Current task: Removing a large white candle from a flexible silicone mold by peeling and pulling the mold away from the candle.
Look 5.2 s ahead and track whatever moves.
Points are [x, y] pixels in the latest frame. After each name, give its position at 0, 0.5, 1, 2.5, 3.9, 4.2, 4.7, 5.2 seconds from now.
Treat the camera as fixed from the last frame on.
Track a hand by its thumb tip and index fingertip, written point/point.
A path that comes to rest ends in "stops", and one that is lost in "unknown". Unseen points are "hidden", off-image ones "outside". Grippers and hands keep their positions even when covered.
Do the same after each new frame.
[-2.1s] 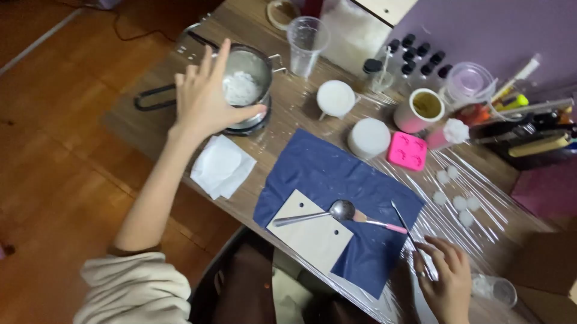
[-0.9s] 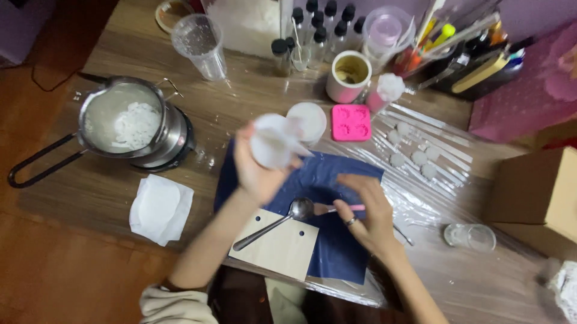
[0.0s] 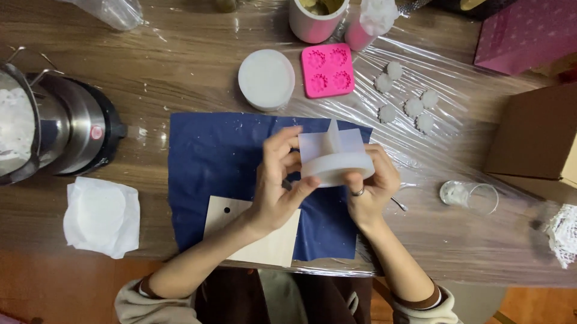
translucent silicone mold with fins: [334, 156] [325, 168] [325, 170] [316, 156] [319, 162] [323, 171] [325, 180] [322, 163]
large white ribbed candle: [335, 177] [324, 189] [322, 191] [317, 178] [320, 182] [324, 185] [319, 196] [328, 188]
left hand: [319, 180]/[296, 130] [332, 178]/[317, 160] [328, 176]/[315, 164] [322, 158]/[301, 159] [329, 163]/[326, 138] [329, 168]/[332, 155] [319, 164]/[334, 169] [317, 169]/[337, 177]
right hand: [351, 176]/[348, 163] [335, 180]/[339, 168] [340, 175]/[336, 173] [331, 161]/[342, 150] [334, 160]/[335, 151] [350, 151]/[333, 156] [347, 158]/[335, 176] [351, 171]/[333, 175]

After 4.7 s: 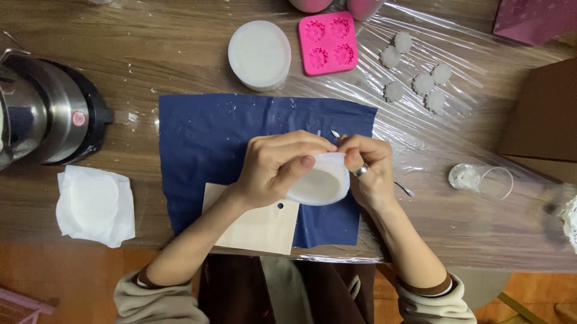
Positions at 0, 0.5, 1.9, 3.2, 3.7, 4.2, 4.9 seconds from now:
translucent silicone mold with fins: [323, 169] [320, 151] [318, 134] [317, 127] [327, 149] [346, 129] [326, 180]
large white ribbed candle: [316, 185] [327, 178] [317, 159] [307, 148] [306, 166] [323, 131] [307, 156]
left hand: [314, 155]/[331, 158] [310, 161]/[334, 168] [299, 136]/[288, 156] [275, 99]/[279, 130] [299, 113]/[309, 137] [339, 183]/[310, 102] [291, 178]/[332, 130]
right hand: [346, 146]/[334, 164] [349, 161]/[331, 165] [355, 162]/[342, 149] [343, 157]/[334, 153] [349, 154]/[335, 173] [348, 152]/[348, 155] [346, 204]/[373, 131]

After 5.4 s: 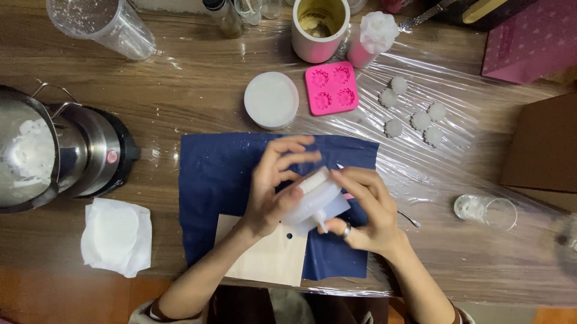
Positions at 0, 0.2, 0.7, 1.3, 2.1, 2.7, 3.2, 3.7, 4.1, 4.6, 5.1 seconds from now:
translucent silicone mold with fins: [317, 206] [328, 193] [331, 190] [325, 186] [328, 181] [326, 189] [329, 194] [334, 194] [341, 197] [328, 188] [337, 182]
large white ribbed candle: [311, 183] [326, 169] [332, 164] [329, 161] [331, 156] [325, 157] [313, 160] [328, 165] [313, 181] [295, 183] [325, 216]
left hand: [301, 196]/[303, 151] [326, 236]/[311, 166] [344, 221]/[313, 179] [334, 197]/[314, 195] [334, 190]/[319, 188] [319, 186]/[310, 209] [324, 204]/[316, 228] [309, 180]/[304, 157] [346, 203]/[345, 171] [330, 204]/[327, 158] [343, 226]/[327, 165]
right hand: [322, 224]/[336, 176] [340, 207]/[358, 168] [333, 202]/[363, 178] [338, 194]/[354, 184] [334, 187]/[349, 171] [344, 187]/[345, 192] [341, 183]/[344, 201] [343, 203]/[343, 217] [318, 228]/[316, 230] [331, 227]/[335, 185] [364, 193]/[342, 196]

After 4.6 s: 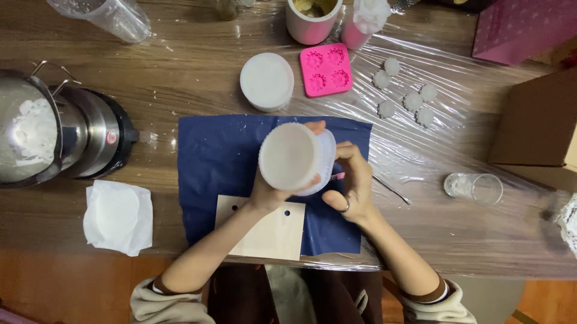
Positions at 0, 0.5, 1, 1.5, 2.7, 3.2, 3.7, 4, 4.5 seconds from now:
translucent silicone mold with fins: [323, 162] [331, 156] [337, 152] [328, 156] [340, 153] [339, 180] [331, 191] [330, 197] [332, 203]
large white ribbed candle: [290, 157] [320, 189] [313, 157] [305, 162] [313, 169] [311, 184] [307, 185] [306, 190] [310, 195]
left hand: [325, 177]/[321, 132] [337, 196]/[321, 136] [331, 214]/[310, 115] [336, 195]/[314, 132] [325, 190]/[317, 148] [323, 199]/[330, 166] [312, 203]/[324, 169] [313, 209]/[325, 175] [312, 212]/[328, 180]
right hand: [326, 199]/[329, 161] [357, 167]/[336, 172] [329, 179]/[340, 176] [327, 184]/[331, 182] [366, 163]/[363, 166] [341, 208]/[331, 143] [350, 216]/[333, 160] [349, 198]/[332, 167] [349, 204]/[345, 193]

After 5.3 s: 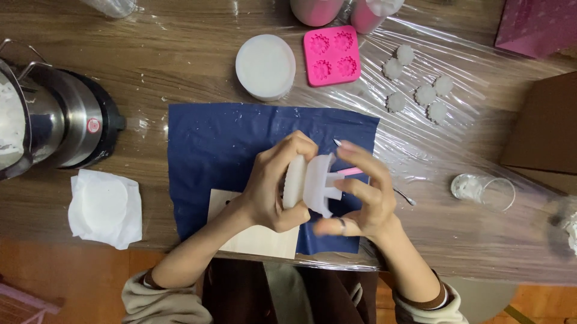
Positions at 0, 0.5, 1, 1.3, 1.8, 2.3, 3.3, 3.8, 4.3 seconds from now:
translucent silicone mold with fins: [321, 184] [322, 186] [333, 201] [328, 205] [320, 184] [319, 188] [328, 186] [320, 189] [313, 208]
large white ribbed candle: [295, 182] [295, 185] [305, 203] [303, 194] [291, 183] [282, 188] [294, 187] [282, 190] [271, 203]
left hand: [302, 202]/[308, 170] [304, 203]/[308, 170] [323, 218]/[321, 188] [308, 222]/[321, 183] [311, 209]/[306, 163] [309, 225]/[299, 169] [326, 219]/[307, 169] [318, 230]/[296, 167] [315, 247]/[293, 175]
right hand: [313, 230]/[341, 186] [322, 199]/[330, 173] [351, 209]/[343, 208] [347, 212]/[342, 216] [346, 225]/[371, 190] [331, 228]/[331, 212] [340, 203]/[349, 194] [393, 218]/[390, 205] [379, 216]/[369, 200]

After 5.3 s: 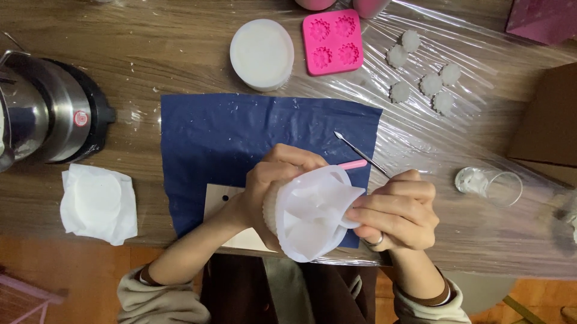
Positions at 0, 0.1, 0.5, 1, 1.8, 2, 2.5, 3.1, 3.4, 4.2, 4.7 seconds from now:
translucent silicone mold with fins: [316, 212] [316, 212] [311, 202] [325, 185] [327, 186] [331, 178] [329, 189] [331, 195] [337, 193] [345, 203] [334, 191]
large white ribbed candle: [271, 209] [273, 207] [264, 197] [287, 186] [288, 184] [291, 185] [293, 198] [294, 205] [307, 186] [333, 170] [325, 161]
left hand: [317, 248]/[304, 177] [316, 251]/[305, 176] [312, 237]/[298, 164] [323, 230]/[314, 152] [320, 231]/[322, 154] [333, 220]/[310, 155] [323, 228]/[306, 178] [337, 230]/[310, 186] [338, 237]/[329, 173] [329, 236]/[336, 178] [312, 216]/[324, 148]
right hand: [358, 231]/[350, 215] [372, 230]/[350, 215] [371, 227]/[362, 213] [332, 206]/[354, 194] [407, 199]/[392, 191] [387, 219]/[402, 150] [306, 242]/[357, 176] [313, 218]/[347, 193] [322, 212]/[347, 198] [344, 214]/[348, 226] [332, 202]/[334, 217]

